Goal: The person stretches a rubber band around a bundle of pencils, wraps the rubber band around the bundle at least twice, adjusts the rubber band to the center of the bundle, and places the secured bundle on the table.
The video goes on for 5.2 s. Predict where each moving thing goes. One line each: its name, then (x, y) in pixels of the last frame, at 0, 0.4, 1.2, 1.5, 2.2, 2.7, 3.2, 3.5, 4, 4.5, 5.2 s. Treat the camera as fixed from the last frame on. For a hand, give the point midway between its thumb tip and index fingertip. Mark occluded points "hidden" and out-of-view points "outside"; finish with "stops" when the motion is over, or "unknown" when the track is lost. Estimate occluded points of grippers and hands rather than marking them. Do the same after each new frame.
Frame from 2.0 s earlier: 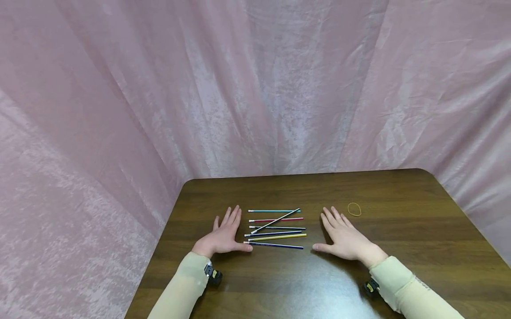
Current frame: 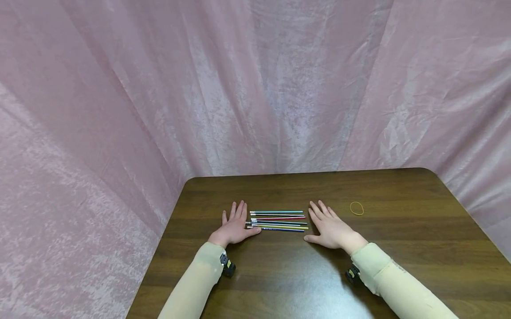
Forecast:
left hand: (251, 215) (258, 216) (255, 217) (255, 216) (267, 218) (268, 220) (267, 225) (267, 226) (267, 228) (266, 231) (266, 216)
right hand: (303, 223) (298, 221) (294, 220) (295, 219) (287, 220) (287, 222) (289, 225) (289, 226) (288, 228) (289, 228) (289, 221)

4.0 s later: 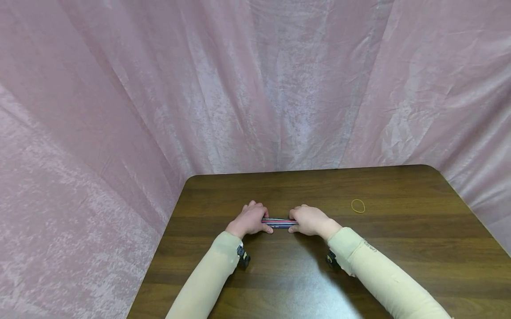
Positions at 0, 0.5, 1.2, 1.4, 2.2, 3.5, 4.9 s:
bundle of colored pencils: (279, 223) (279, 224) (279, 215) (280, 214) (280, 211) stops
left hand: (267, 226) (267, 229) (267, 214) (266, 212) (266, 210) stops
right hand: (289, 227) (290, 226) (290, 219) (291, 218) (294, 211) (303, 206) (302, 207)

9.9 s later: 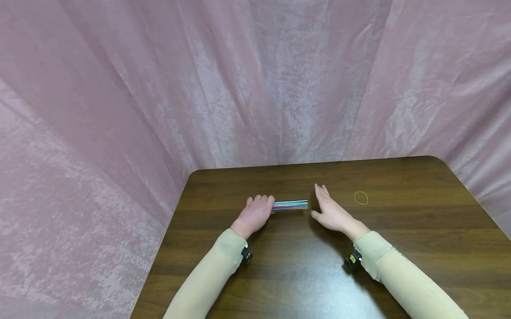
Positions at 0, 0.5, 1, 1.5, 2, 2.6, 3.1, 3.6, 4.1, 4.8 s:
yellow rubber band: (361, 198) (361, 198) (361, 198) (361, 198) (360, 198) (360, 199) (349, 198) (323, 197) (315, 201) (306, 198)
right hand: (311, 197) (333, 193) (354, 193) (358, 203) (356, 204) (357, 205) (348, 198) (323, 199) (315, 197) (300, 206)

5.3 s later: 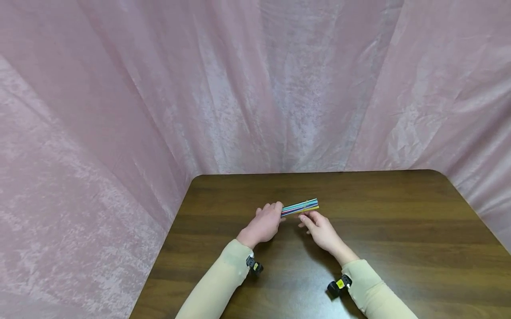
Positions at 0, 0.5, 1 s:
yellow rubber band: (304, 210) (294, 215) (287, 212)
right hand: (297, 215) (286, 230) (282, 231)

